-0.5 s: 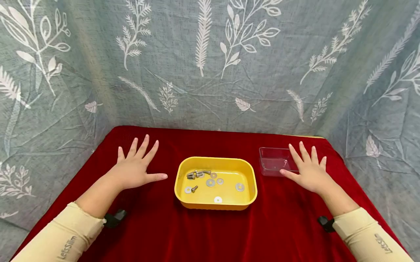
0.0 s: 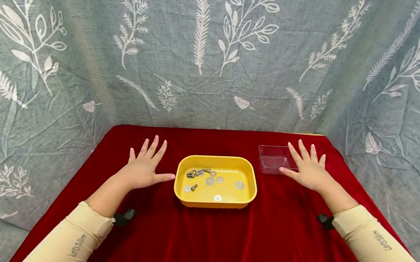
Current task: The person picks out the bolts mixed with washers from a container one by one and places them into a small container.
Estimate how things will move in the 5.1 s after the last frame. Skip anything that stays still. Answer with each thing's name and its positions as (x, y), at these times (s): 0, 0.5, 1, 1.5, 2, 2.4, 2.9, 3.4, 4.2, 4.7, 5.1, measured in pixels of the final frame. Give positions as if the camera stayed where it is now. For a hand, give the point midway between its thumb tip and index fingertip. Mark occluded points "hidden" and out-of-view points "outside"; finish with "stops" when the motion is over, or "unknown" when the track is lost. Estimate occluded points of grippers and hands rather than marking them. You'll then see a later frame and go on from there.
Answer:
left hand: (163, 157) (176, 167) (182, 175) stops

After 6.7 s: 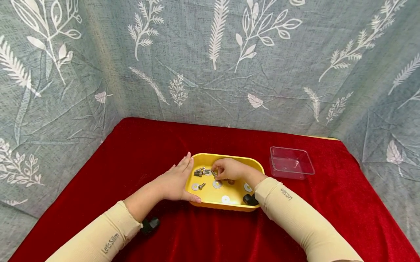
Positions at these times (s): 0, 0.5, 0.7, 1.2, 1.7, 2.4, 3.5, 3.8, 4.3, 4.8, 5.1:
silver bolt: (215, 175) (216, 177) (216, 178) (214, 173) (214, 166) (216, 159) (259, 142) (275, 138) (285, 146) (286, 152) (285, 155)
right hand: (205, 174) (207, 176) (207, 176) (206, 172) (206, 165) (207, 159) (249, 141) (263, 138) (273, 144) (275, 151) (274, 153)

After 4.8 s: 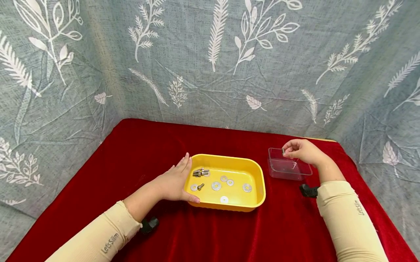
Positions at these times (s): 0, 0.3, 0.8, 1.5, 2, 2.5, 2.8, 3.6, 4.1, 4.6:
silver bolt: (283, 151) (283, 153) (278, 174) stops
right hand: (273, 152) (273, 154) (272, 153) (266, 149) (255, 146) (236, 148) (224, 151) (205, 163) (200, 174) (197, 183)

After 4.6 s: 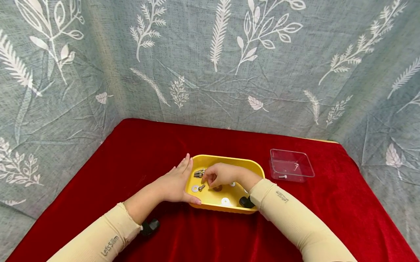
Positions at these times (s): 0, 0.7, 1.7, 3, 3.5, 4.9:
silver bolt: (201, 188) (201, 188) (211, 182) (215, 179) (217, 177) (212, 171)
right hand: (198, 184) (197, 185) (207, 181) (208, 177) (210, 179) (205, 171)

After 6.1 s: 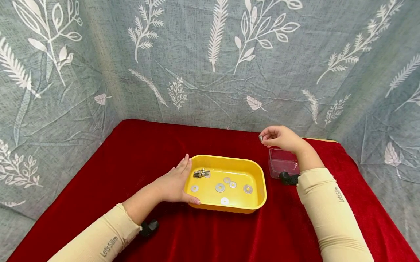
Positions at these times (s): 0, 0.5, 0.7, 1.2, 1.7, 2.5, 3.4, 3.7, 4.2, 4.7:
silver bolt: (261, 139) (281, 144) (284, 148) (275, 170) stops
right hand: (251, 140) (270, 145) (273, 148) (273, 151) (252, 153) (218, 186) (196, 197) (193, 189) (196, 173) (199, 173)

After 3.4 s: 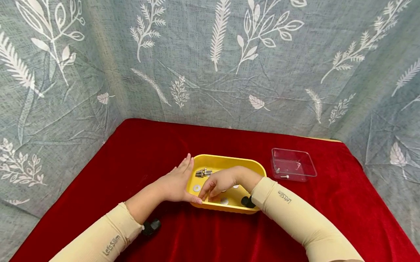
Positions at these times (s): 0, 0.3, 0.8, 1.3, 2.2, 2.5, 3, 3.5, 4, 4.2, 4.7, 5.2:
silver bolt: (208, 174) (208, 174) (208, 174) (208, 174) (209, 177) (211, 179) (212, 180) (213, 181) (213, 183) (212, 180) (212, 171) (225, 156)
right hand: (197, 196) (194, 188) (198, 173) (201, 173) (202, 177) (202, 179) (204, 180) (204, 181) (205, 181) (204, 179) (205, 169) (217, 157)

